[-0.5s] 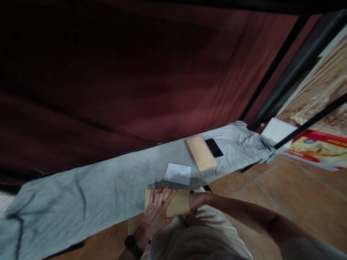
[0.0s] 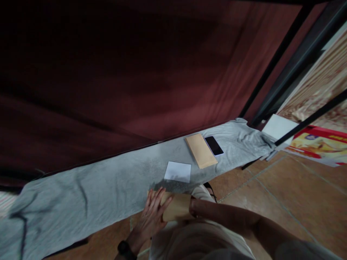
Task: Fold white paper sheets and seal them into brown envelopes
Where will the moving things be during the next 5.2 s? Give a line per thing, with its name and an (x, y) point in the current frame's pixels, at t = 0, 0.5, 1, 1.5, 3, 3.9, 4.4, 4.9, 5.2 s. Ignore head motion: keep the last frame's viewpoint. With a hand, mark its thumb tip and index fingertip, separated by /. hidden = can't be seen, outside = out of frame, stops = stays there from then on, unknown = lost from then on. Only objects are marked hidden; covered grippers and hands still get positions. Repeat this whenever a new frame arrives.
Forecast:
brown envelope: (170, 206) (158, 199) (142, 194) (141, 193) (161, 188) (163, 173) (164, 172) (169, 161) (168, 163)
folded white paper: (178, 172) (178, 172) (178, 172) (178, 164) (176, 173) hidden hidden hidden hidden
left hand: (165, 215)/(171, 198) (152, 207)/(157, 190) (142, 201)/(136, 187) (142, 200)/(134, 185) (159, 197)/(156, 180) unknown

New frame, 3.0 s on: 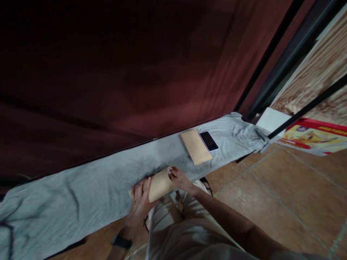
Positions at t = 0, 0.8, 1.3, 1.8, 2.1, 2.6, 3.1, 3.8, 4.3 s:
brown envelope: (155, 187) (157, 171) (158, 170) (163, 159) stops
right hand: (168, 176)/(165, 177) (172, 167)/(170, 168) (172, 167)/(172, 169) (175, 166)/(175, 169) (179, 171)/(177, 168) (174, 179)/(169, 172) (173, 179)/(168, 171) (174, 179)/(169, 174) (173, 172)/(171, 172)

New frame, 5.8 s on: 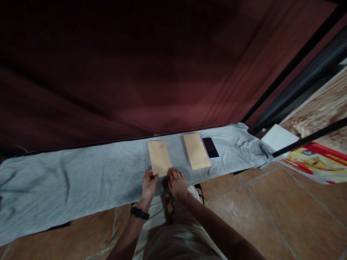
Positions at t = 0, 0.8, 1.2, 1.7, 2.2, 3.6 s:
left hand: (157, 174)/(155, 170) (158, 179)/(155, 173) (152, 180)/(152, 175) (166, 162)/(168, 154) (164, 155)/(166, 146) (164, 197)/(159, 182)
right hand: (169, 180)/(167, 171) (164, 177)/(163, 183) (165, 188)/(162, 178) (165, 189)/(162, 177) (165, 189)/(162, 177) (173, 186)/(169, 175)

